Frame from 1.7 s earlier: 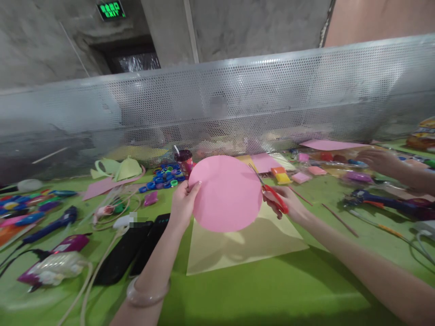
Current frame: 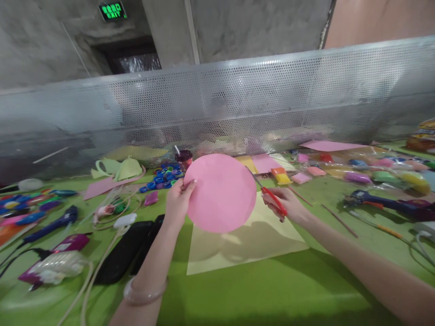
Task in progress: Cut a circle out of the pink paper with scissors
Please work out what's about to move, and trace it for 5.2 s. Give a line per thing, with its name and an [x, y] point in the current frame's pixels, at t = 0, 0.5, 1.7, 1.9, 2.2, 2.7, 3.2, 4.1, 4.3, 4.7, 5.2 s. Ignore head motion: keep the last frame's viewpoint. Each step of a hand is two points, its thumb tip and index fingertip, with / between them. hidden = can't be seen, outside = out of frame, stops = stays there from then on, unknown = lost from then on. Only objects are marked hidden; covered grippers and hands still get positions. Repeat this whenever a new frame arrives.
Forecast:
pink paper circle: [220, 193] [218, 193] [224, 182] [226, 183] [227, 184] [227, 184] [227, 185] [228, 190] stops
left hand: [197, 181]/[195, 182] [195, 180]/[194, 181] [207, 189]/[205, 184] [208, 189]/[206, 184] [209, 189]/[207, 184] [210, 190]/[208, 184] [208, 190]/[207, 184] [208, 189]/[205, 185] [208, 189]/[205, 185] [207, 188]/[204, 185] [206, 185]/[205, 182]

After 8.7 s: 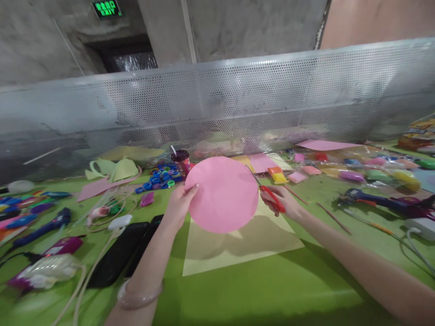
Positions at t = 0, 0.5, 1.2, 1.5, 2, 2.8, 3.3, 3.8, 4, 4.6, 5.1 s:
pink paper circle: [222, 195] [221, 194] [220, 196] [221, 197] [222, 198] [219, 242] [221, 253] [221, 254] [224, 247] [223, 204] [222, 207]
red-handled scissors: [264, 190] [264, 190] [265, 190] [264, 191] [263, 191] [265, 202] [262, 211] [262, 211] [262, 210] [267, 191] [266, 190]
left hand: [200, 184]/[201, 183] [200, 184]/[200, 182] [198, 184]/[199, 182] [199, 184]/[200, 182] [200, 184]/[200, 183] [211, 200]/[213, 201] [216, 207]/[218, 209] [217, 208]/[219, 210] [215, 207]/[218, 206] [201, 187]/[201, 189] [201, 185]/[200, 189]
right hand: [259, 191]/[268, 200] [260, 192]/[269, 200] [259, 192]/[268, 200] [259, 193]/[267, 201] [259, 193]/[267, 202] [258, 205]/[266, 209] [255, 212]/[267, 216] [256, 212]/[267, 216] [256, 210]/[267, 215] [262, 193]/[272, 201] [261, 192]/[269, 200]

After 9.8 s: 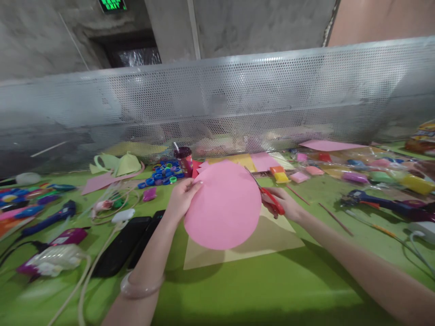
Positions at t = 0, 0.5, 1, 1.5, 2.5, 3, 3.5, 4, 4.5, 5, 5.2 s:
pink paper circle: [223, 206] [222, 207] [222, 214] [222, 214] [222, 219] [221, 219] [220, 222] stops
left hand: [202, 183]/[203, 184] [202, 183]/[202, 186] [205, 185]/[207, 187] [206, 185]/[207, 188] [207, 187]/[206, 193] stops

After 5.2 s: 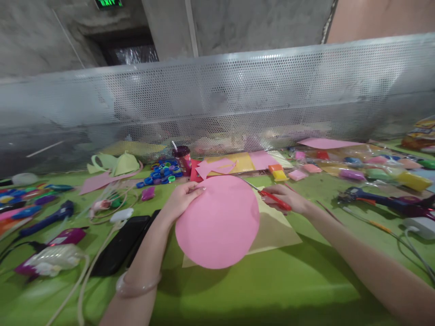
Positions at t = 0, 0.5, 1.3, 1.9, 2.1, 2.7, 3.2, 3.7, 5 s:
pink paper circle: [217, 222] [215, 223] [217, 231] [218, 231] [218, 232] [217, 232] [218, 233] [217, 240] [218, 242]
left hand: [205, 188]/[205, 193] [205, 189]/[204, 194] [209, 193]/[208, 196] [209, 193]/[208, 197] [209, 193]/[208, 197] [209, 194]/[208, 198] [210, 195]/[209, 198] [211, 197]/[209, 201] [212, 198]/[210, 203]

